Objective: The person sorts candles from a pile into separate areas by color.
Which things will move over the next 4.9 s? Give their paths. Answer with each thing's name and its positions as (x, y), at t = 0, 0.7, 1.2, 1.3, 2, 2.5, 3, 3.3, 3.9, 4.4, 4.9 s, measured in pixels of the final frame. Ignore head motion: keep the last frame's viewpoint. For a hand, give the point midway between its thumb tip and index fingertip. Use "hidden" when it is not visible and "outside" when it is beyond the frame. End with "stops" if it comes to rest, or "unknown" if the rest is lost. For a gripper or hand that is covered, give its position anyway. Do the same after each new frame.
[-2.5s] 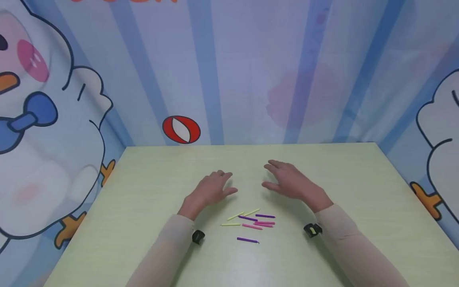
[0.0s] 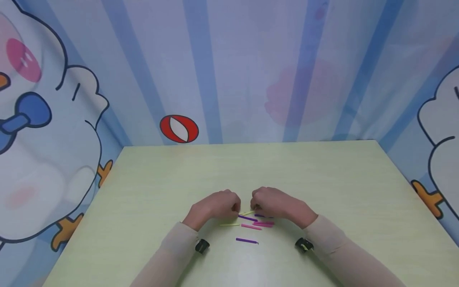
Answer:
yellow candle: (250, 212) (249, 212) (251, 202) (252, 197) (246, 176) (248, 168) (250, 166) stops
right hand: (255, 206) (253, 205) (256, 197) (256, 193) (250, 175) (251, 166) (254, 165) (255, 164) (254, 163) (252, 162) (252, 167)

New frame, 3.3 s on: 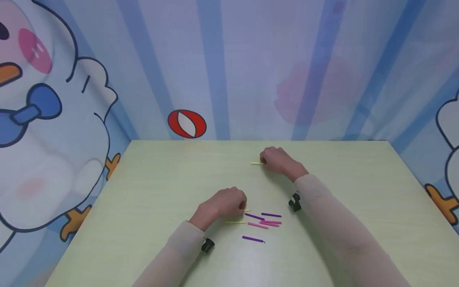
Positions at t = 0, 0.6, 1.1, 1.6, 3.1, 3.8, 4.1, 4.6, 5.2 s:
yellow candle: (247, 210) (247, 210) (247, 210) (247, 210) (247, 210) (248, 211) (248, 210) (246, 200) (252, 183)
left hand: (239, 205) (239, 205) (241, 205) (240, 205) (240, 205) (240, 205) (240, 205) (242, 198) (249, 181)
right hand: (263, 163) (261, 161) (260, 160) (260, 165) (269, 209) (270, 211) stops

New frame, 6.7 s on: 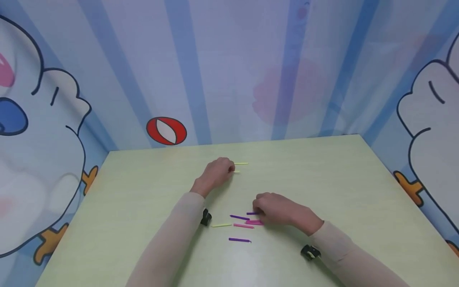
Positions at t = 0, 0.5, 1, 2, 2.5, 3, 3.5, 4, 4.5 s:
left hand: (233, 169) (234, 168) (234, 166) (230, 174) (227, 197) (220, 212) (222, 216) (219, 218) (218, 217)

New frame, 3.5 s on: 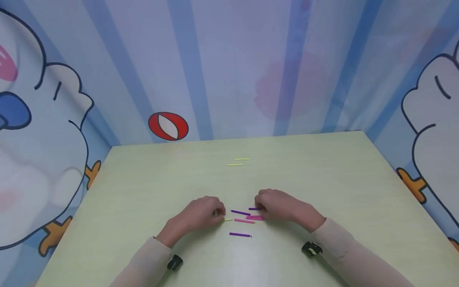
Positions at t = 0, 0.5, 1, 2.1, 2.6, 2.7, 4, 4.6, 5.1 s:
yellow candle: (227, 220) (224, 219) (224, 218) (229, 189) (233, 178) (233, 176) (238, 168) (240, 162) (240, 161)
left hand: (223, 211) (221, 213) (219, 212) (228, 186) (231, 175) (231, 174) (233, 166) (234, 163) (234, 162)

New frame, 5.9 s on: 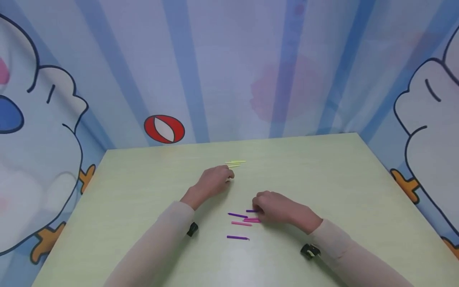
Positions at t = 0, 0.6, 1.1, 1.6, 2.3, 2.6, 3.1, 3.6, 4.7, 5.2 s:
pink candle: (242, 223) (242, 223) (242, 223) (242, 224) (242, 226) (238, 221) (215, 205) (200, 196) (193, 187) (192, 188)
left hand: (231, 177) (234, 199) (233, 214) (235, 217) (236, 220) (230, 215) (212, 203) (199, 194) (191, 187) (192, 187)

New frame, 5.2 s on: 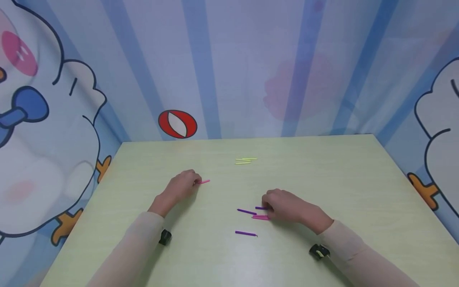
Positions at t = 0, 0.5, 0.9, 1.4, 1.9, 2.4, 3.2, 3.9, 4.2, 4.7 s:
pink candle: (261, 218) (261, 218) (261, 218) (261, 218) (261, 218) (262, 218) (262, 222) (256, 216) (249, 210) (236, 204)
left hand: (202, 182) (210, 180) (226, 185) (245, 196) (251, 206) (252, 211) (251, 212) (244, 207) (238, 204) (228, 199)

